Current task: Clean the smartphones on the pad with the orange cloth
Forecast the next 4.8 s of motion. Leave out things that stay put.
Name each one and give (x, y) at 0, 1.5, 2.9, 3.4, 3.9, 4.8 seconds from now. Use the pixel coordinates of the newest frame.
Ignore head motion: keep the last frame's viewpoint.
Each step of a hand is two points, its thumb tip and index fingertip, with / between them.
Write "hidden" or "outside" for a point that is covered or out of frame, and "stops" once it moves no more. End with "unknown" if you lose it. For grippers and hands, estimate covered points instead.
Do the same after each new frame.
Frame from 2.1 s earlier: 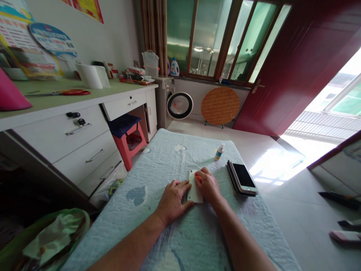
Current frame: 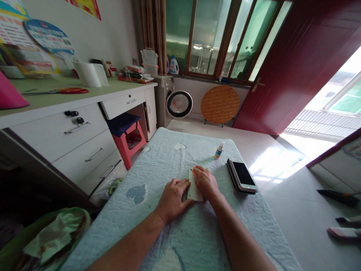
orange cloth: (195, 172) (194, 168) hidden hidden (190, 192) (197, 173)
left hand: (197, 202)/(194, 184) (197, 202)/(192, 180) (196, 201)/(189, 174) (192, 199)/(188, 174) (189, 199)/(189, 176) (197, 202)/(192, 184)
right hand: (196, 173)/(192, 171) (192, 176)/(188, 177) (189, 175)/(187, 179) (189, 188)/(184, 186) (190, 202)/(186, 205) (196, 180)/(193, 181)

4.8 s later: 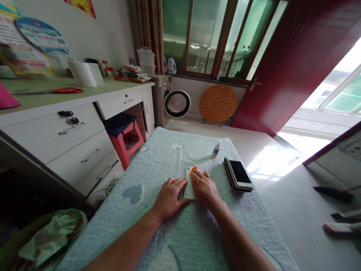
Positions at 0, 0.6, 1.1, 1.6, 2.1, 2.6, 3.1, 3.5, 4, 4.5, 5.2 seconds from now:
orange cloth: (194, 172) (191, 173) (190, 174) (192, 171) (197, 173) (192, 171) (196, 174) (192, 170) (187, 171) stops
right hand: (193, 179)/(190, 180) (188, 181)/(186, 173) (191, 184)/(185, 176) (192, 180)/(188, 172) (192, 183)/(195, 171) (189, 181)/(189, 172) (193, 180)/(196, 172) (188, 179)/(189, 171) (183, 176)/(183, 172) (182, 175)/(183, 173) (183, 177)/(182, 177)

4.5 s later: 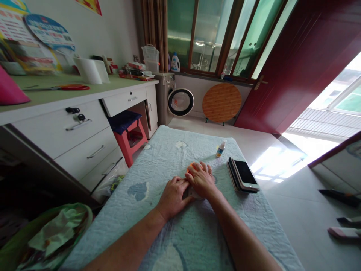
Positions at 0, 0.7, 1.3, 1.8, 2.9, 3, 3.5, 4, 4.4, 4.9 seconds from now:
orange cloth: (191, 170) (192, 169) (191, 170) (196, 171) (192, 170) (194, 170) (196, 171) (197, 174) (197, 182) (197, 193)
right hand: (187, 174)/(187, 172) (188, 176)/(186, 176) (194, 173)/(191, 169) (198, 172)/(198, 170) (194, 172)/(194, 169) (195, 172)/(195, 169) (197, 174)/(199, 170) (199, 178)/(202, 179) (201, 186)/(202, 187) (199, 192)/(202, 199)

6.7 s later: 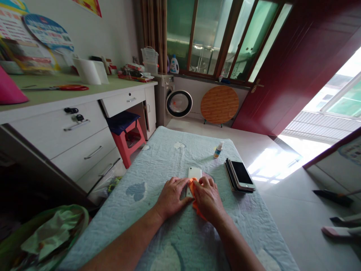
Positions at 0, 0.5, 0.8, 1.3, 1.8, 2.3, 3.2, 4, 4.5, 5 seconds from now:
orange cloth: (196, 199) (198, 205) (201, 202) (196, 183) (196, 174) (189, 180) (195, 177) (187, 177) (187, 195) (187, 198)
left hand: (195, 198)/(193, 180) (195, 198)/(192, 184) (194, 200)/(192, 183) (195, 198)/(193, 183) (194, 199)/(193, 183) (194, 198)/(189, 176) (195, 200)/(193, 186) (193, 198)/(185, 170) (186, 200)/(190, 173) (184, 193)/(193, 186)
right hand: (194, 195)/(192, 187) (195, 192)/(190, 195) (199, 186)/(195, 190) (193, 185)/(194, 183) (198, 173)/(196, 171) (191, 182)/(188, 185) (199, 177)/(195, 177) (186, 178)/(185, 180) (187, 196)/(182, 196) (189, 198)/(188, 197)

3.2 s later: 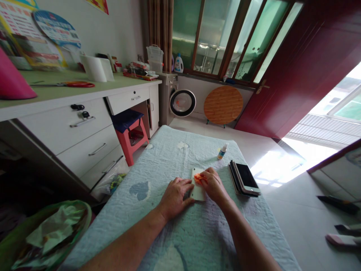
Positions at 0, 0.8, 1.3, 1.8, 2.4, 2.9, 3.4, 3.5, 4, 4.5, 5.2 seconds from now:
orange cloth: (199, 178) (191, 179) (191, 197) (192, 200) (193, 200) (194, 200) (197, 201) (193, 199) (197, 200) (208, 200) (222, 197)
left hand: (199, 202)/(197, 188) (197, 200)/(189, 171) (189, 202)/(194, 174) (188, 194)/(197, 188) (188, 194)/(198, 187) (189, 195)/(198, 188) (187, 194)/(198, 188) (189, 195)/(198, 186) (188, 194)/(198, 188) (193, 202)/(197, 188) (197, 202)/(193, 183)
right hand: (202, 179)/(198, 179) (190, 179)/(189, 181) (191, 198)/(186, 198) (193, 200)/(192, 198) (195, 201)/(193, 198) (196, 201)/(195, 200) (197, 201)/(197, 200) (193, 200)/(192, 197) (198, 201)/(198, 200) (209, 202)/(209, 202) (218, 193)/(222, 202)

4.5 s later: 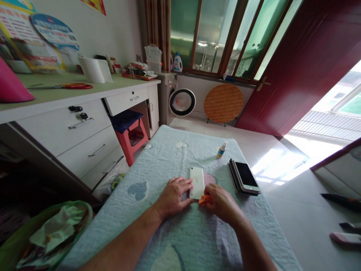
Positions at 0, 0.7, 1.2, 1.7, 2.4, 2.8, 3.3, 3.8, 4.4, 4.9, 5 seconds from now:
white smartphone: (197, 183) (197, 183) (197, 183) (195, 181) (194, 177) (193, 178) (191, 178) (195, 176) (207, 174) (250, 171) (249, 172)
orange cloth: (205, 199) (220, 196) (229, 200) stops
left hand: (192, 201)/(196, 187) (195, 202)/(191, 183) (198, 201)/(190, 182) (196, 201)/(192, 182) (195, 192)/(195, 186) (194, 191)/(195, 177) (190, 186)/(187, 175) (196, 189)/(190, 173) (198, 198)/(198, 178) (195, 196)/(198, 184) (195, 196)/(199, 185)
right hand: (207, 201)/(208, 201) (217, 192)/(220, 201) (205, 188)/(201, 182) (203, 185)/(204, 174) (193, 182)/(194, 175) (200, 182)/(197, 177) (198, 187)/(195, 179) (193, 186)/(203, 172) (202, 181)/(213, 165) (247, 174)/(257, 164) (247, 174)/(256, 166)

